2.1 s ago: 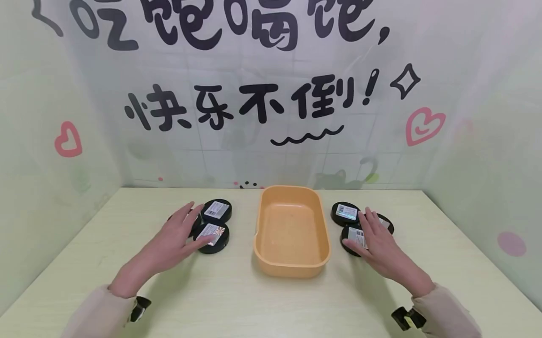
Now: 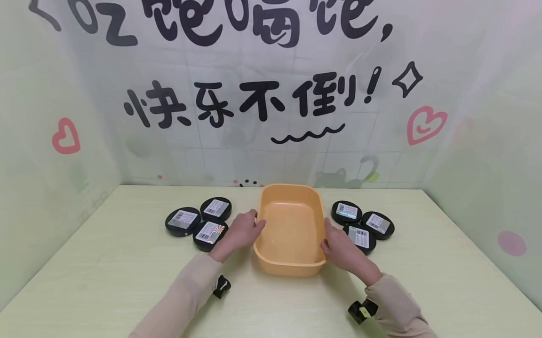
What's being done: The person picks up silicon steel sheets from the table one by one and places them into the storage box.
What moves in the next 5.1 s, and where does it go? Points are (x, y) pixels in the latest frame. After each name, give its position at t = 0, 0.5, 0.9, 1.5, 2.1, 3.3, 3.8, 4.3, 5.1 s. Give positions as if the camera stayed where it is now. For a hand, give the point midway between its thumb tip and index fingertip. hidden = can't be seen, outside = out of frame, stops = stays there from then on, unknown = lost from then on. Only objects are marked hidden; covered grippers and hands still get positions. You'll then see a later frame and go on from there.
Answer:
black round disc with label: (360, 238) (360, 238) (360, 238) (360, 238) (355, 237) (352, 243) (349, 237) (339, 212) (308, 200)
right hand: (317, 228) (318, 228) (315, 227) (332, 227) (337, 233) (340, 243) (339, 237) (332, 210) (300, 200)

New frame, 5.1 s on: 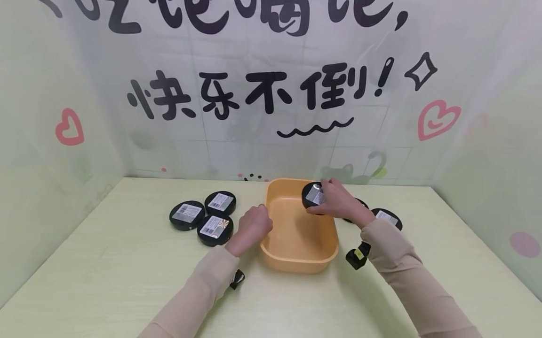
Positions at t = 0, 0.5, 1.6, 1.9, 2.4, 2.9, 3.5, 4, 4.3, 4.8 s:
black round disc with label: (316, 196) (302, 193) (294, 206) stops
right hand: (306, 196) (292, 196) (281, 212) (283, 217) (283, 219) (281, 218) (287, 207) (291, 190) (303, 190) (326, 191)

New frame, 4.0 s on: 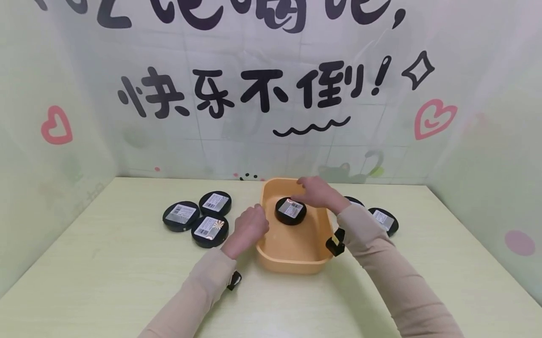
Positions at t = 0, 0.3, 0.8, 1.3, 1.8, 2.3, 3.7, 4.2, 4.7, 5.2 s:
black round disc with label: (383, 222) (383, 222) (383, 222) (383, 222) (383, 222) (379, 222) (379, 227) (378, 224) (367, 215) (349, 207)
right hand: (287, 191) (299, 190) (323, 191) (349, 201) (359, 210) (365, 220) (368, 228) (367, 222) (357, 213) (340, 205)

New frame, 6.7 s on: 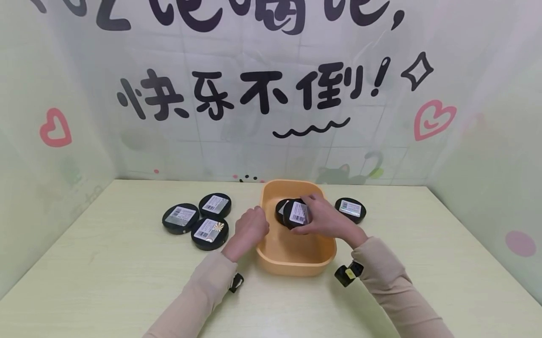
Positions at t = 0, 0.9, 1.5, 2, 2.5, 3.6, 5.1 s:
black round disc with label: (297, 215) (290, 229) (289, 234) (291, 240) (291, 243) (293, 245) (296, 245)
right hand: (287, 215) (280, 228) (279, 235) (278, 238) (278, 241) (279, 242) (318, 201)

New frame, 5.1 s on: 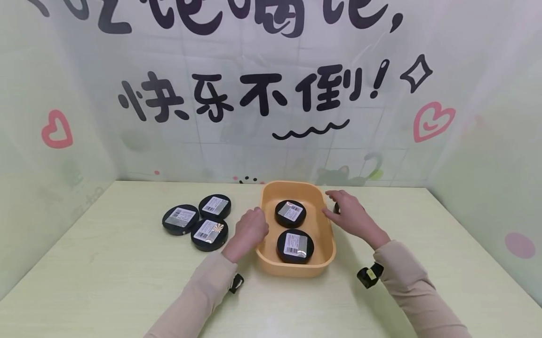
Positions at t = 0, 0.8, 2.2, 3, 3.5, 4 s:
black round disc with label: (343, 210) (343, 210) (347, 212) (346, 215) (348, 217) (350, 219)
right hand: (317, 202) (333, 203) (335, 211) (337, 216) (338, 220) (340, 224)

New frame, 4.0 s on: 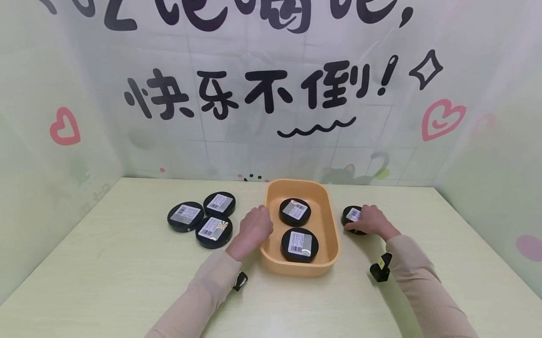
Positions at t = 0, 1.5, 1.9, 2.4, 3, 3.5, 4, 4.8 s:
black round disc with label: (356, 219) (337, 197) (321, 196) (309, 195) (302, 193) (299, 194) (295, 199) (294, 203)
right hand: (346, 223) (327, 199) (314, 198) (301, 197) (293, 197) (289, 201) (285, 209) (284, 212)

